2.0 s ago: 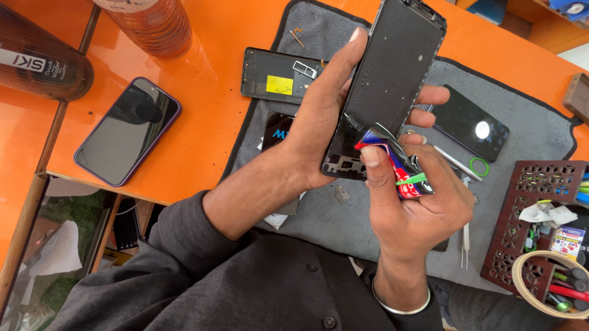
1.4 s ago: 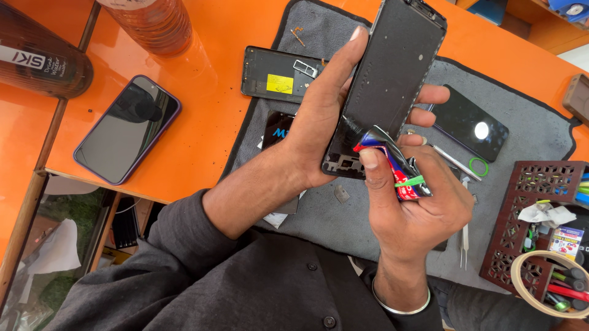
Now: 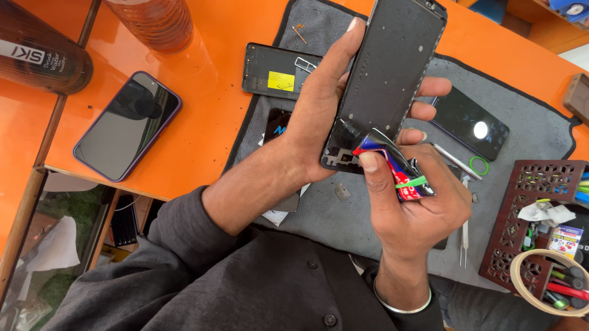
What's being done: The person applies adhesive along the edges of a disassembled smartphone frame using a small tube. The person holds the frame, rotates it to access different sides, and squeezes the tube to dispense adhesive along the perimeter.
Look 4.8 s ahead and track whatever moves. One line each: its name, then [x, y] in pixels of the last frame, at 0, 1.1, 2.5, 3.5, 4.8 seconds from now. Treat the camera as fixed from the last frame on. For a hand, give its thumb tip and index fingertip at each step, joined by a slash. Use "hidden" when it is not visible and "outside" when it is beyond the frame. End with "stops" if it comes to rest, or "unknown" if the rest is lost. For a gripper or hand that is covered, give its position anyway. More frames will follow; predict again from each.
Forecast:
red, blue and black adhesive tube: [394, 164] [388, 164] [384, 167] [382, 173] [379, 177]
right hand: [366, 151]/[382, 152] [361, 154]/[379, 158] [355, 157]/[375, 161] [352, 161]/[377, 168] [348, 165]/[374, 166]

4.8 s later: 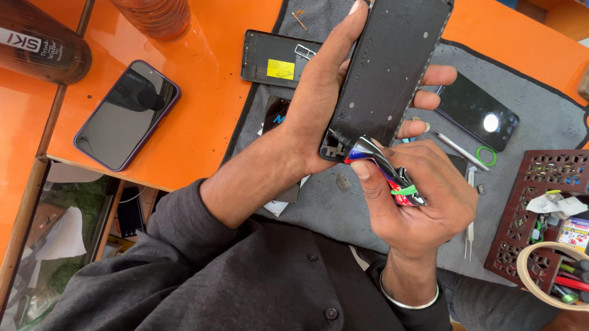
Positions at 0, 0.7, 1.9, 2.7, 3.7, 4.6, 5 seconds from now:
red, blue and black adhesive tube: [386, 169] [383, 169] [379, 173] [375, 177] [376, 178] [377, 178] [382, 177]
left hand: [351, 13]/[429, 42] [347, 14]/[424, 45] [343, 13]/[421, 40] [339, 14]/[417, 40] [342, 13]/[418, 36] [344, 12]/[421, 39] [350, 20]/[423, 43]
right hand: [353, 157]/[381, 158] [350, 159]/[376, 157] [348, 162]/[373, 161] [341, 169]/[368, 164] [342, 169]/[370, 165] [342, 171]/[370, 165] [347, 176]/[373, 162]

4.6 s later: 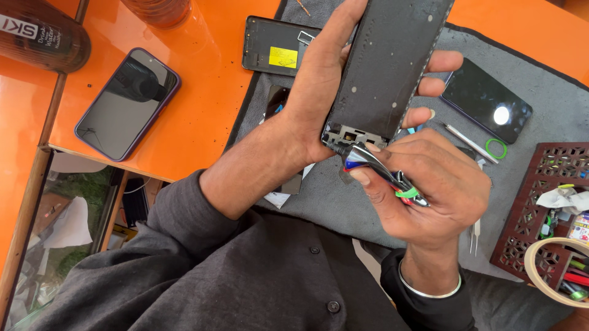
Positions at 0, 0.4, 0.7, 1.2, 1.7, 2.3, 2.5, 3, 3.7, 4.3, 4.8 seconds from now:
black smartphone frame: [390, 58] [393, 63] [395, 67] [393, 69] [391, 72] [381, 71] [374, 67] [370, 24] [404, 26] [410, 97] [365, 166]
red, blue and black adhesive tube: [385, 172] [390, 171] [395, 171] [404, 171] [418, 174] [430, 175] [492, 184] [472, 94] [489, 44] [518, 44] [436, 57]
left hand: [354, 1]/[433, 29] [360, 9]/[435, 33] [364, 12]/[436, 38] [362, 14]/[433, 39] [358, 15]/[431, 45] [349, 10]/[424, 39] outside/[416, 33] outside [454, 49]/outside [277, 35]/[363, 67] [336, 108]/[374, 146]
right hand: [349, 164]/[378, 158] [354, 169]/[381, 155] [358, 170]/[391, 161] [369, 172]/[401, 162] [384, 177]/[412, 164] [398, 177]/[425, 170] [458, 174]/[478, 165] [479, 103]/[462, 77] [504, 45]/[480, 28] [533, 42]/[500, 20] [449, 54]/[420, 36]

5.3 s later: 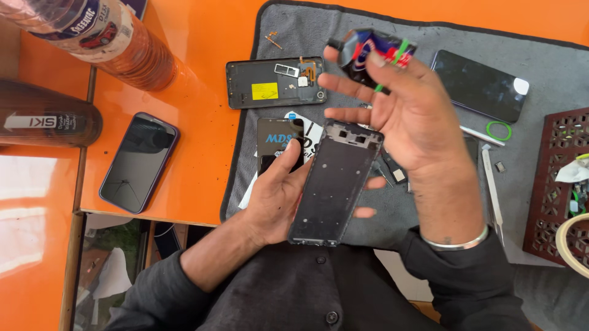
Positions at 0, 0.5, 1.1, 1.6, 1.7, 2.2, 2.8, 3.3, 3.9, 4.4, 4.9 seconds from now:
black smartphone frame: [335, 182] [309, 159] [313, 154] [313, 150] [314, 150] [315, 148] stops
red, blue and black adhesive tube: [374, 58] [431, 106] [347, 155] [350, 161] [351, 161] [352, 160] [352, 160] [350, 161] [349, 165] [346, 167] [343, 168]
left hand: [292, 132]/[365, 149] [243, 110]/[319, 91] [255, 129]/[313, 86] [261, 139]/[317, 89] [261, 139]/[318, 89] [263, 138]/[318, 88] [265, 137]/[320, 88] [265, 137]/[319, 88] [266, 135]/[318, 89] [259, 128]/[317, 90] [258, 126]/[316, 89]
right hand: [374, 59]/[349, 44] [408, 103]/[395, 100] [325, 153]/[331, 139] [329, 155]/[342, 148] [330, 155]/[343, 148] [333, 152]/[345, 148] [333, 151]/[345, 147] [330, 153]/[344, 144] [326, 153]/[342, 141] [321, 154]/[338, 148] [320, 158]/[340, 155]

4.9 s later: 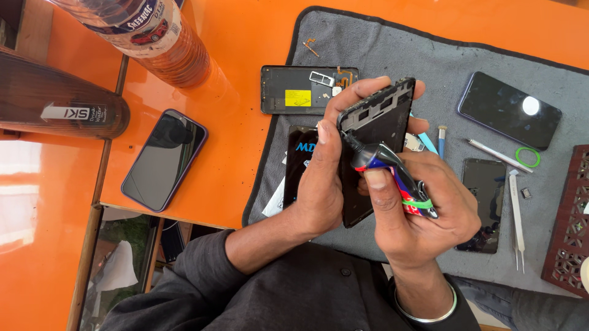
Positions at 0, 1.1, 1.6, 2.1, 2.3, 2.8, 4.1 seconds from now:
black smartphone frame: [374, 153] [370, 147] [364, 139] [360, 133] [357, 128] [351, 119] [337, 97]
red, blue and black adhesive tube: [396, 179] [390, 188] [385, 191] [384, 193] [383, 195] [380, 201] [378, 206]
left hand: [322, 127]/[379, 95] [313, 114]/[373, 79] [303, 101]/[367, 65] [294, 94]/[360, 63] [290, 90]/[358, 58] [281, 81]/[354, 42] [250, 52]/[357, 41]
right hand: [374, 166]/[392, 165] [367, 174]/[383, 173] [361, 179]/[378, 178] [360, 182]/[376, 179] [359, 183]/[376, 180] [355, 187]/[377, 188] [351, 198]/[375, 198]

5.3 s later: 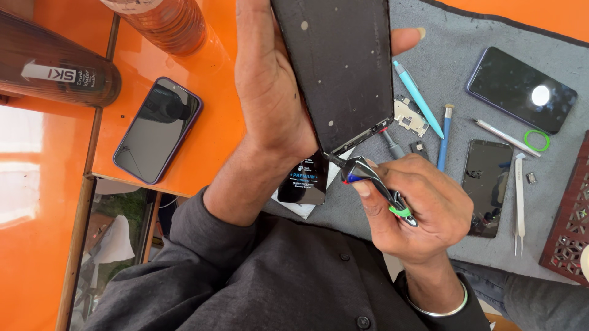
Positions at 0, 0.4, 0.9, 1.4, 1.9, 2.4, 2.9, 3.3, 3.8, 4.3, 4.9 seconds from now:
black smartphone frame: [339, 53] [337, 52] [323, 31] [353, 53] [365, 62] [376, 58] [374, 72] [374, 76] [376, 83] [367, 77] [324, 31]
red, blue and black adhesive tube: [379, 190] [379, 190] [412, 205] [524, 174] [526, 171] [525, 164] [517, 164] [517, 165] [516, 165] [475, 150] [475, 136]
left hand: outside/[332, 38] outside/[334, 21] outside outside outside outside outside outside outside [305, 19]/[389, 3] [205, 12]/outside
right hand: [353, 180]/[379, 180] [353, 180]/[379, 180] [389, 194]/[405, 184] [517, 176]/[494, 164] [525, 171]/[498, 163] [529, 166]/[499, 157] [522, 165]/[490, 158] [520, 166]/[492, 157] [518, 165]/[490, 160] [480, 149]/[465, 133] [469, 134]/[460, 117]

